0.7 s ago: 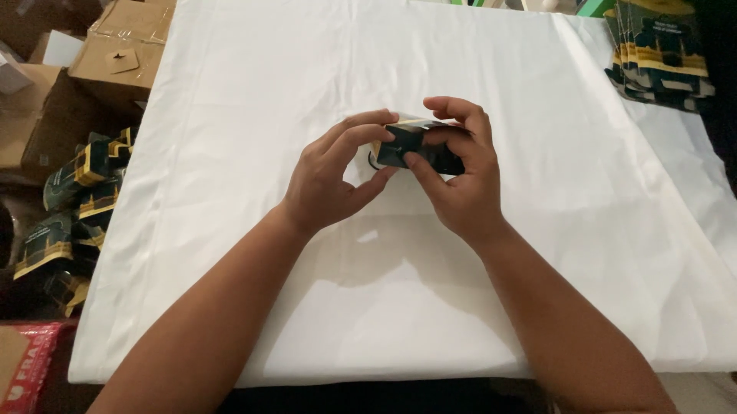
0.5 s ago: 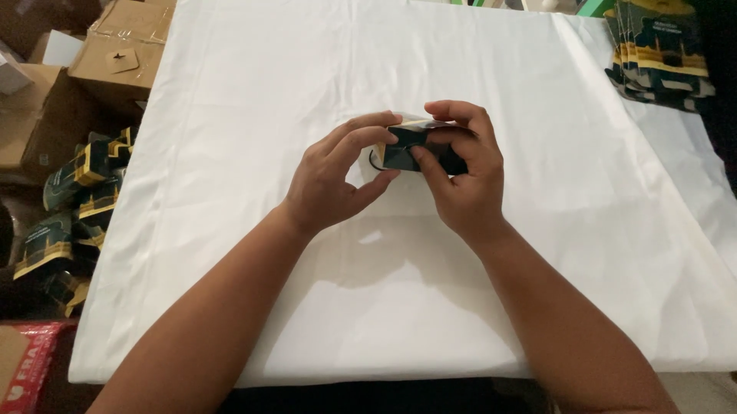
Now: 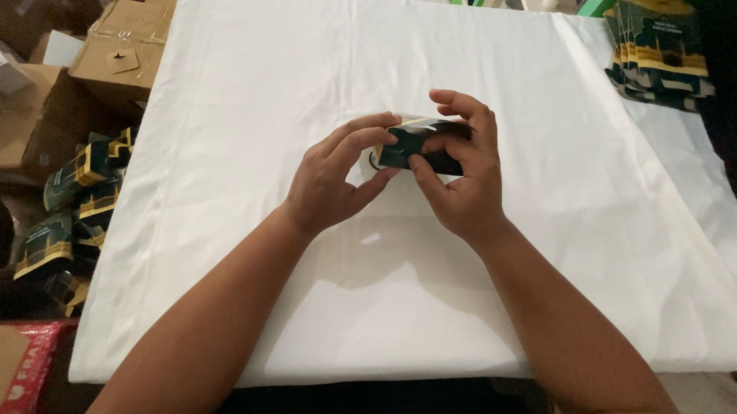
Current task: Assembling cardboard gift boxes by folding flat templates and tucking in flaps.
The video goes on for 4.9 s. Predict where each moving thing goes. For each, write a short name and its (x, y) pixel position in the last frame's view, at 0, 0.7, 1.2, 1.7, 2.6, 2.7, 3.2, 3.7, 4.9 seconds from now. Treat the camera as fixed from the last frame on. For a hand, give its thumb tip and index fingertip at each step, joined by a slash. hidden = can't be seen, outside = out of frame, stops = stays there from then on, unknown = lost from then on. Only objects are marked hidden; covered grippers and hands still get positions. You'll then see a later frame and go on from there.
dark green cardboard gift box: (419, 147) (400, 153) (398, 147) (392, 149) (396, 127) (398, 129) (402, 129) (403, 125) (398, 149)
left hand: (393, 169)/(393, 139) (379, 155)/(397, 129) (376, 154)/(391, 111) (399, 159)/(405, 145) (376, 150)/(355, 103) (379, 156)/(357, 109) (378, 147)/(341, 92) (421, 217)/(389, 123) (409, 200)/(387, 153)
right hand: (412, 153)/(426, 163) (429, 157)/(405, 132) (414, 148)/(434, 133) (428, 156)/(425, 155) (418, 149)/(439, 117) (426, 147)/(443, 110) (423, 153)/(445, 99) (397, 174)/(431, 142) (423, 167)/(437, 105)

